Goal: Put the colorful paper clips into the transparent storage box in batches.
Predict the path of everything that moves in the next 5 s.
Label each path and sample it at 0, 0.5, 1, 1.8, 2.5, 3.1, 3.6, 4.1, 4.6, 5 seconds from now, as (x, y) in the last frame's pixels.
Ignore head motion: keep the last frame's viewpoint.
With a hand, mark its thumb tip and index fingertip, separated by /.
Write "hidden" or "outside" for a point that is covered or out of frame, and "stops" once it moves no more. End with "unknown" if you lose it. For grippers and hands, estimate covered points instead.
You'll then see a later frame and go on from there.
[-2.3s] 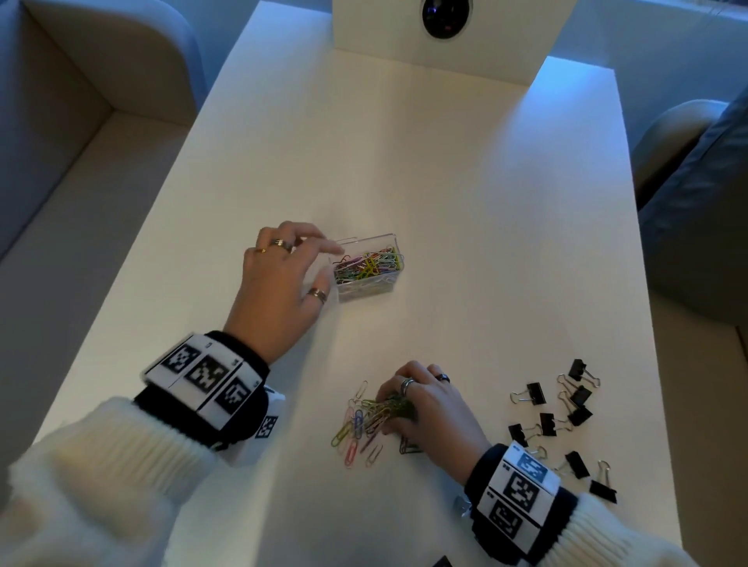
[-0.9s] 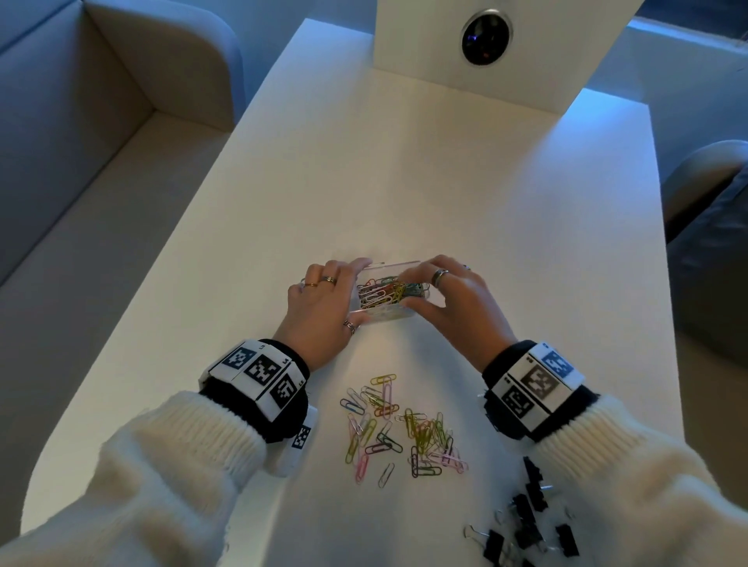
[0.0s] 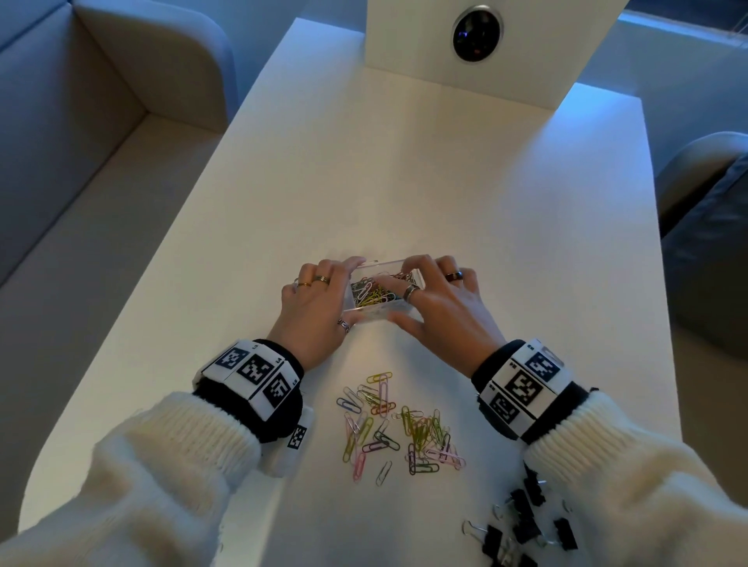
bunch of colorful paper clips: hidden hidden (403, 430) (407, 435) (407, 415) (378, 275) hidden hidden hidden hidden
left hand: (358, 310)/(359, 250) (361, 304)/(360, 246) (398, 448)/(398, 377) (390, 409)/(402, 381) (372, 296)/(372, 262) (358, 298)/(366, 240) (359, 297)/(366, 238) (358, 295)/(366, 238) (359, 296)/(366, 237) (362, 297)/(373, 244)
right hand: (388, 311)/(383, 280) (423, 359)/(417, 349) (411, 449)/(415, 414) (416, 481)/(399, 378) (397, 424)/(391, 405) (387, 272)/(380, 264) (385, 303)/(383, 279) (391, 302)/(390, 265) (386, 347)/(378, 326) (423, 425)/(406, 418)

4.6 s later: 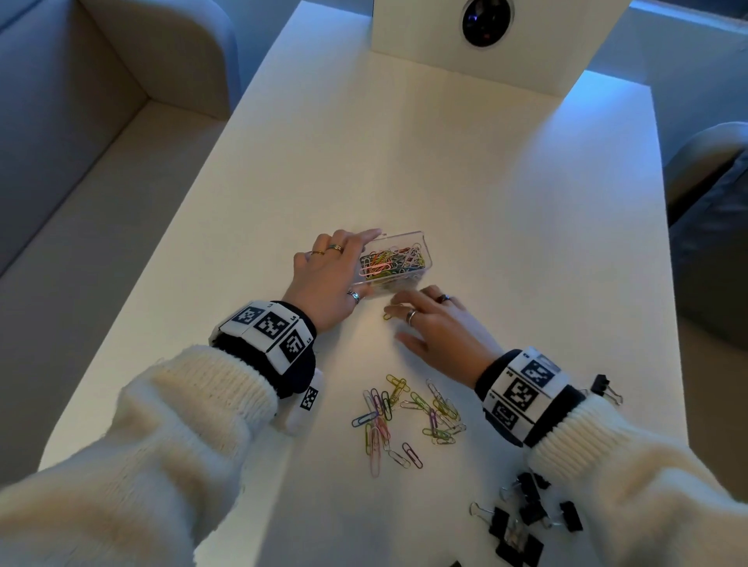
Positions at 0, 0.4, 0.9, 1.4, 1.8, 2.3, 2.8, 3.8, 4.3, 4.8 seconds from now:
bunch of colorful paper clips: hidden hidden (412, 413) (414, 418) (405, 402) (420, 381) (382, 266) hidden hidden hidden
left hand: (368, 281)/(375, 222) (373, 281)/(385, 228) (401, 435)/(418, 376) (394, 391)/(410, 369) (381, 301)/(400, 289) (375, 286)/(376, 227) stops
right hand: (395, 332)/(387, 312) (432, 409)/(415, 402) (411, 436)/(412, 387) (390, 453)/(420, 372) (396, 407)/(394, 386) (405, 379)/(396, 376) (388, 275)/(382, 258) (417, 277)/(416, 247) (411, 295)/(407, 266) (375, 395)/(360, 358)

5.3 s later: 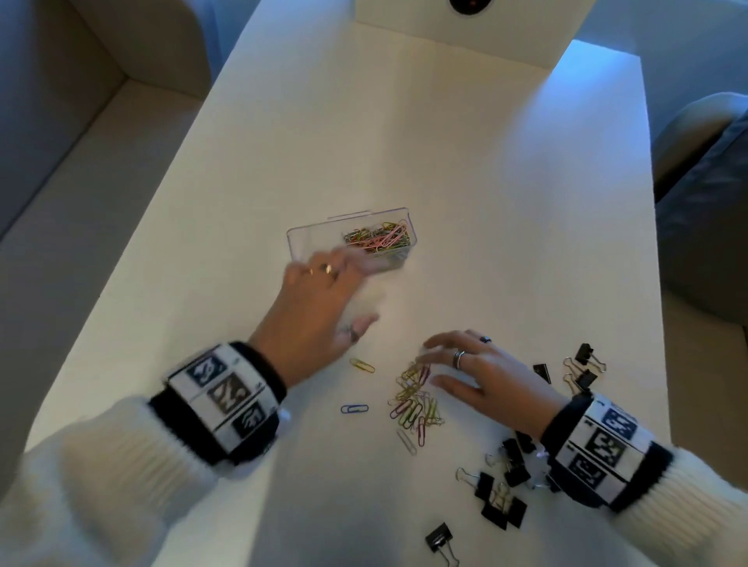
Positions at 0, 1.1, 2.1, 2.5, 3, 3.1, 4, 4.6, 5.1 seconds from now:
bunch of colorful paper clips: (414, 401) (399, 400) (369, 238) (355, 237) hidden hidden hidden hidden hidden
left hand: (382, 316)/(384, 257) (350, 349)/(365, 348) (361, 251)/(354, 211) (362, 252)/(356, 211) (362, 251)/(355, 209) (363, 251)/(356, 210) (361, 384)/(364, 348) (390, 409)/(382, 367) (392, 412)/(386, 363)
right hand: (425, 379)/(409, 363) (393, 423)/(371, 375) (383, 244)/(377, 239) (373, 280)/(358, 250) (400, 261)/(404, 235) (396, 275)/(398, 245) (415, 397)/(409, 388) (415, 398)/(416, 391) (433, 403)/(430, 371)

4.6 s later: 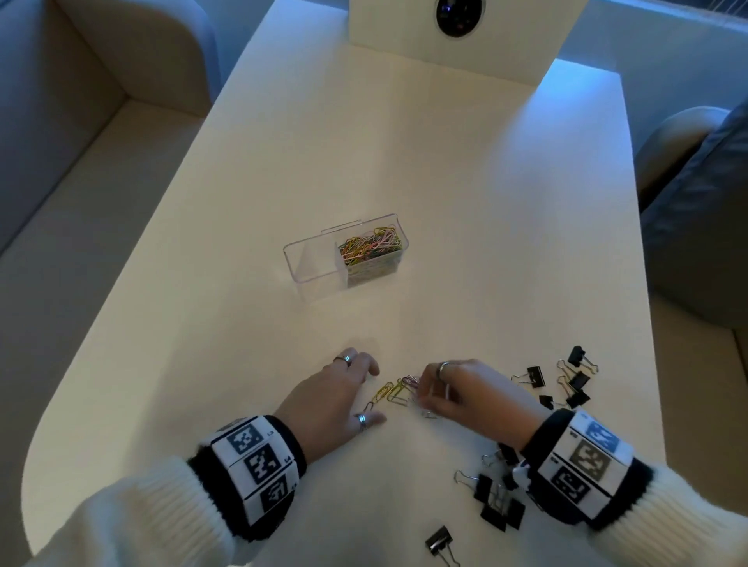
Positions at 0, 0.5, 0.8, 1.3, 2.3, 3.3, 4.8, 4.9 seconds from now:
bunch of colorful paper clips: (400, 392) (404, 392) (406, 393) (410, 390) (409, 376) (352, 245) hidden hidden
left hand: (388, 413)/(380, 371) (391, 416)/(384, 367) (384, 405)/(391, 386) (387, 402)/(398, 376) (357, 242)/(346, 200) (361, 262)/(355, 217) (380, 397)/(385, 387) (392, 373)/(392, 367)
right hand: (414, 401)/(414, 395) (431, 407)/(427, 375) (425, 408)/(417, 375) (407, 424)/(399, 362) (395, 389)/(396, 378) (357, 265)/(352, 263) (420, 391)/(424, 391) (426, 380)/(430, 382)

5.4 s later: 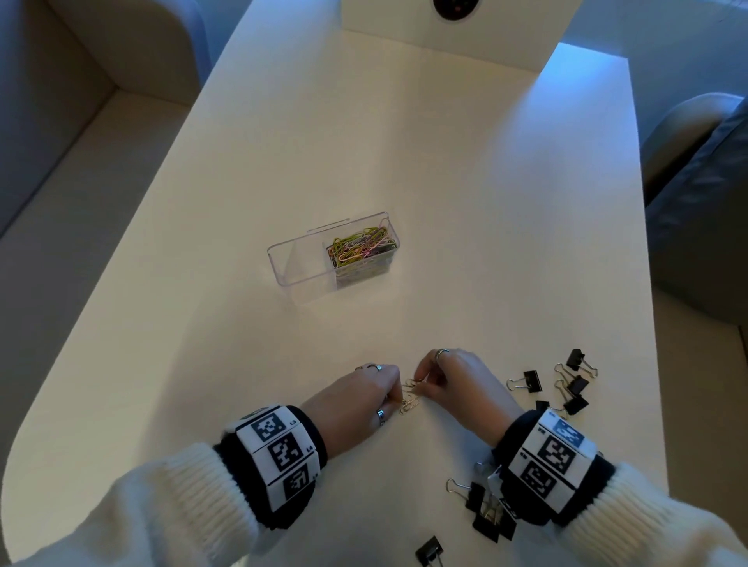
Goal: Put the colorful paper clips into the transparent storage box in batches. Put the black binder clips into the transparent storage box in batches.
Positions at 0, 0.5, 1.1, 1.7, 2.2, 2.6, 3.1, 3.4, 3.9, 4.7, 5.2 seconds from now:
white paper clip: hidden hidden hidden hidden hidden (406, 411) (406, 411) (405, 405) (395, 344) hidden hidden
left hand: (393, 396)/(394, 395) (391, 344)/(389, 339) (338, 269)/(340, 235) (419, 406)/(400, 373) (402, 385)/(398, 379) (374, 345)/(369, 345) (352, 235)/(349, 232) (347, 255)/(349, 233) (337, 268)/(334, 214) (335, 272)/(334, 214) (440, 438)/(442, 413)
right hand: (411, 386)/(416, 382) (417, 361)/(424, 366) (368, 237)/(368, 224) (411, 400)/(409, 382) (420, 391)/(420, 393) (412, 316)/(414, 321) (385, 325)/(387, 325) (397, 417)/(392, 392) (401, 347)/(385, 345) (365, 231)/(358, 226) (524, 377)/(514, 341)

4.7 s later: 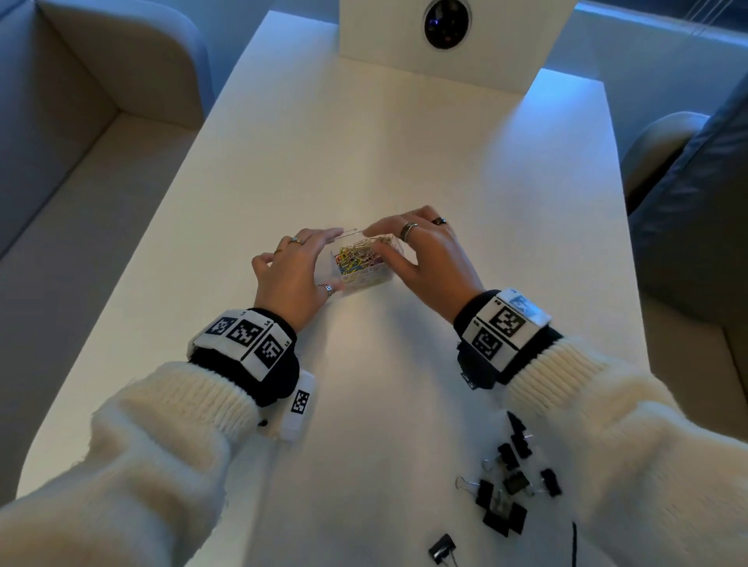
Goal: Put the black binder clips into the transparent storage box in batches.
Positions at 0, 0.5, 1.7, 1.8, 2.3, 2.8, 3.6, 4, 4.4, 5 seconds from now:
black binder clip: hidden hidden (422, 417) (416, 413) hidden hidden (479, 443) (467, 428) (454, 416) (355, 370)
black binder clip: hidden hidden hidden (584, 455) (591, 458) (580, 452) (526, 461) (487, 441) (476, 429) (367, 372)
black binder clip: hidden hidden (569, 395) (561, 395) (561, 395) (561, 395) (561, 395) (525, 383) (517, 385) (363, 355)
black binder clip: hidden hidden (455, 397) (450, 393) (440, 371) (432, 371) stops
black binder clip: hidden hidden (488, 389) (483, 387) (469, 364) stops
black binder clip: hidden hidden (476, 413) (478, 416) (466, 392) stops
left hand: (343, 280)/(341, 226) (450, 435)/(450, 411) (516, 513)/(514, 452) (509, 493)/(502, 429) (471, 418)/(451, 358) (393, 404)/(410, 383) (488, 409)/(523, 425) (468, 405)/(509, 414) (456, 383)/(494, 396) (357, 329)/(395, 329)
right hand: (374, 240)/(366, 235) (526, 374)/(515, 340) (543, 412)/(534, 366) (573, 410)/(561, 365) (546, 462)/(556, 387) (558, 463)/(553, 429) (519, 470)/(526, 430) (525, 397)/(513, 353) (516, 392)/(511, 371) (416, 294)/(412, 250)

